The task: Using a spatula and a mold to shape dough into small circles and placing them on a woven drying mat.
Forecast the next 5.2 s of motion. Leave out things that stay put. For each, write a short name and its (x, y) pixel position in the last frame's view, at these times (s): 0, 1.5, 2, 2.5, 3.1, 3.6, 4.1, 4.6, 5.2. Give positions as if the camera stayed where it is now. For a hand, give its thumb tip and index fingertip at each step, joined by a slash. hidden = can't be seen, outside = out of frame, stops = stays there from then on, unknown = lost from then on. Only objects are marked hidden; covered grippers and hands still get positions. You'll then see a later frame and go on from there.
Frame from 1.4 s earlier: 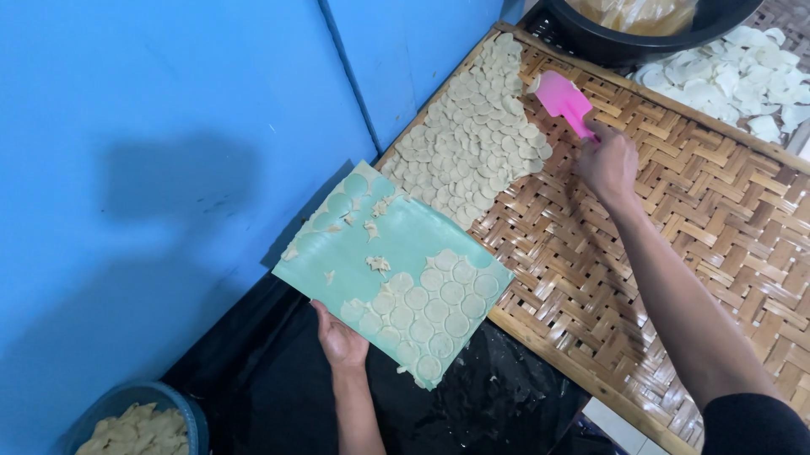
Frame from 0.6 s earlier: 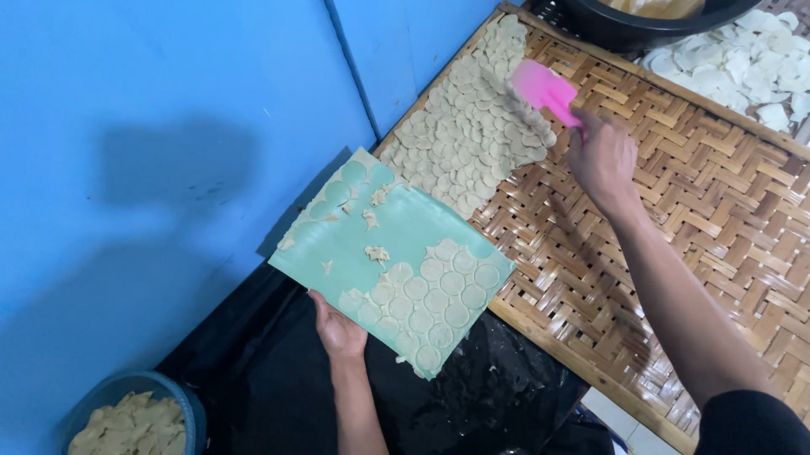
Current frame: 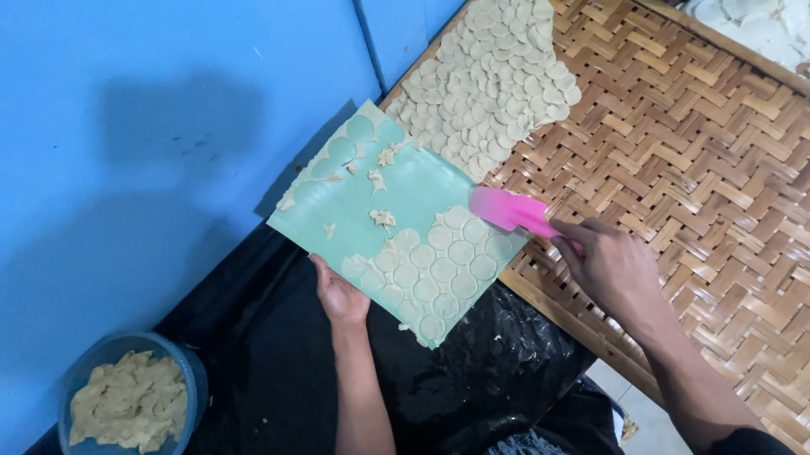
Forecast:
pink spatula: (516, 214) (587, 87) (567, 31) (579, 30) (494, 226) (495, 225) (496, 226) (493, 197) (501, 231)
right hand: (552, 242)/(552, 227) (603, 135)/(607, 116) (594, 78)/(587, 50) (603, 83)/(601, 64) (542, 252)/(529, 229) (546, 251)/(530, 222) (553, 248)/(533, 229) (537, 233)/(530, 211) (545, 259)/(540, 241)

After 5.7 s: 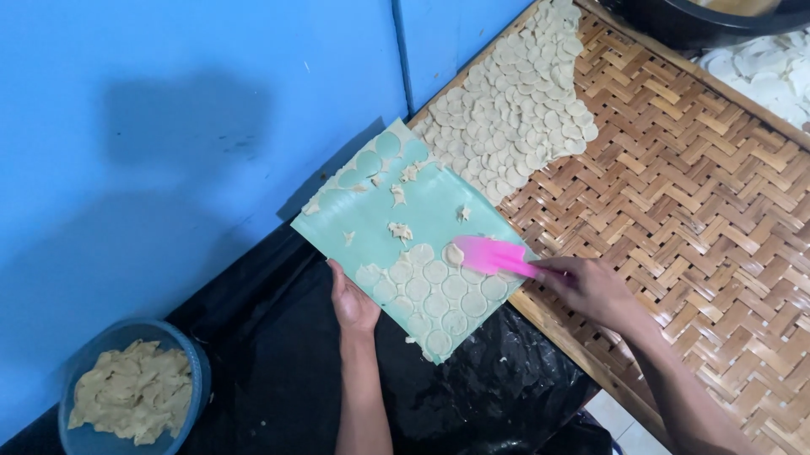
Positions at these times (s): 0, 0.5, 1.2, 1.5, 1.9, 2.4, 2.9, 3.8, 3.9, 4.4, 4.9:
green plastic mold sheet: (415, 240) (415, 241) (418, 246) (417, 247) (413, 244) (417, 243) (395, 235) (390, 238) stops
pink spatula: (499, 258) (549, 180) (623, 46) (621, 36) (597, 81) (564, 217) (566, 231) (456, 245) stops
small dough circle: (454, 254) (510, 158) (596, 25) (594, 24) hidden hidden hidden hidden hidden hidden hidden
left hand: (329, 262)/(352, 238) (330, 262)/(349, 239) (333, 260)/(355, 237) (332, 263)/(355, 239) (328, 267)/(349, 243) (358, 267)/(371, 260) (387, 294)/(389, 275) stops
right hand: (541, 280)/(535, 265) (585, 229)/(580, 216) (637, 78)/(641, 67) (636, 79)/(643, 48) (626, 133)/(626, 107) (599, 272)/(599, 247) (598, 290)/(603, 262) (490, 283)/(487, 260) (489, 281)/(485, 260) (489, 287)/(482, 267) (496, 280)/(490, 260)

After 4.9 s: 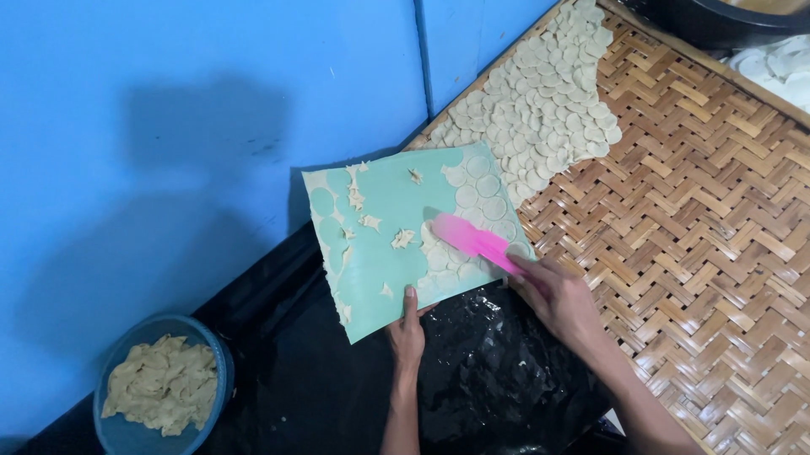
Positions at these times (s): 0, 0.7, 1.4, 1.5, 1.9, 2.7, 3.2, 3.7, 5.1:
pink spatula: (476, 241) (458, 251) (480, 245) (476, 245) (471, 243) (424, 284) (481, 248) (468, 240) (655, 37)
small dough circle: hidden hidden (429, 230) (429, 230) (429, 230) (429, 230) (429, 230) (429, 230) (631, 12)
right hand: (518, 276)/(513, 256) (507, 285)/(492, 261) (518, 282)/(517, 263) (517, 282)/(515, 262) (511, 282)/(506, 258) (493, 325)/(465, 291) (520, 289)/(515, 267) (510, 274)/(505, 258) (664, 74)/(670, 63)

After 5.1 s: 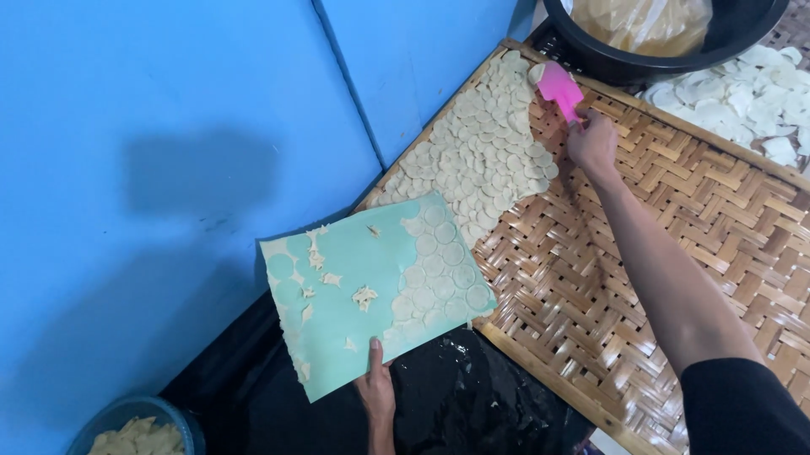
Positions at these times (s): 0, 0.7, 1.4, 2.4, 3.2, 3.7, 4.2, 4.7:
pink spatula: (561, 91) (555, 64) (458, 276) (453, 285) (434, 275) (436, 312) (455, 286) (457, 289)
left hand: (374, 341)/(362, 330) (373, 342)/(366, 330) (382, 344)/(392, 338) stops
right hand: (575, 122)/(578, 111) (578, 111)/(575, 76) (499, 312)/(496, 291) (496, 316)/(488, 297) (464, 320)/(473, 288) (492, 336)/(479, 316) (503, 321)/(490, 299) (495, 327)/(494, 305)

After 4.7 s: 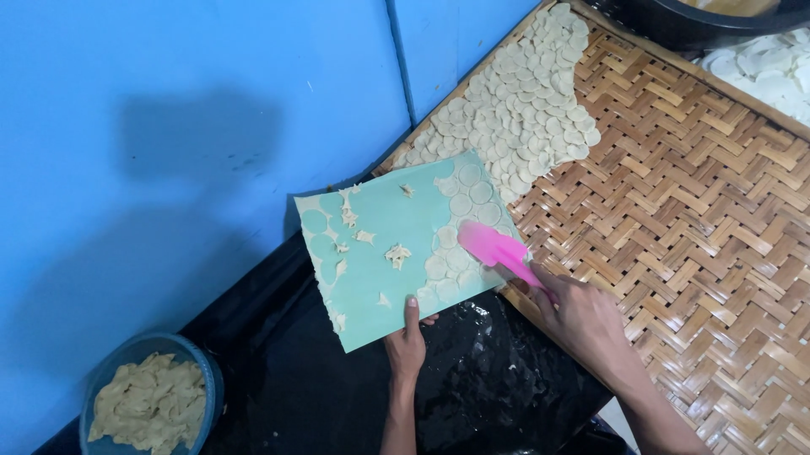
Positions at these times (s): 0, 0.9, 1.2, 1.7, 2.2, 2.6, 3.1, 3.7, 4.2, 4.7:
pink spatula: (496, 249) (512, 208) (609, 118) (635, 39) (643, 21) (572, 153) (520, 216) (506, 215) (500, 211) (622, 103)
small dough circle: (447, 236) (479, 187) (584, 92) (612, 18) (604, 25) stops
small dough circle: hidden hidden hidden hidden hidden hidden (468, 203) (468, 203) (463, 192) (597, 76)
right hand: (534, 289)/(533, 268) (548, 258)/(540, 242) (630, 168)/(634, 151) (643, 72)/(647, 62) (651, 79)/(663, 41) (621, 202)/(608, 179) (560, 264)/(554, 234) (550, 252)/(536, 232) (549, 254)/(533, 238) (633, 148)/(640, 129)

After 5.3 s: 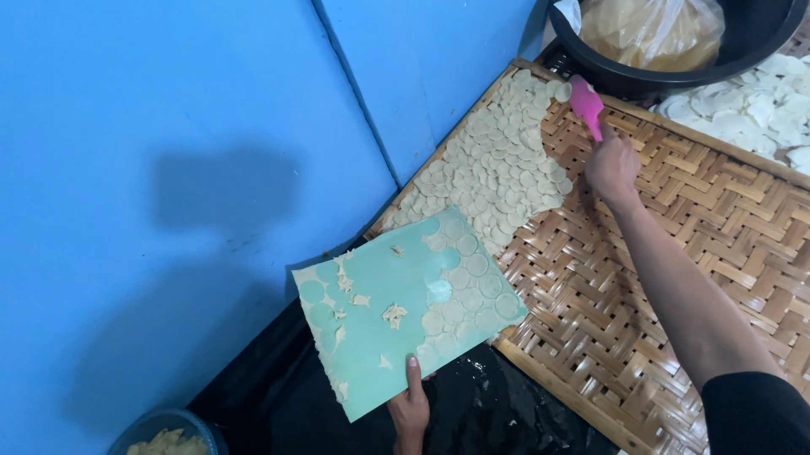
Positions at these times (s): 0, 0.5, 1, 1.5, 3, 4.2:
pink spatula: (587, 106) (576, 149) (503, 278) (502, 290) (491, 295) (464, 319)
small dough circle: hidden (459, 284) (459, 284) (459, 284) (454, 282) (420, 318)
left hand: (412, 360)/(414, 354) (413, 363)/(410, 352) (414, 366)/(410, 354) (415, 368)/(413, 355) (411, 367)/(410, 355) (398, 368)/(404, 356)
right hand: (597, 143)/(602, 120) (606, 203)/(603, 175) (547, 319)/(538, 296) (542, 329)/(535, 305) (539, 329)/(528, 311) (523, 342)/(505, 331)

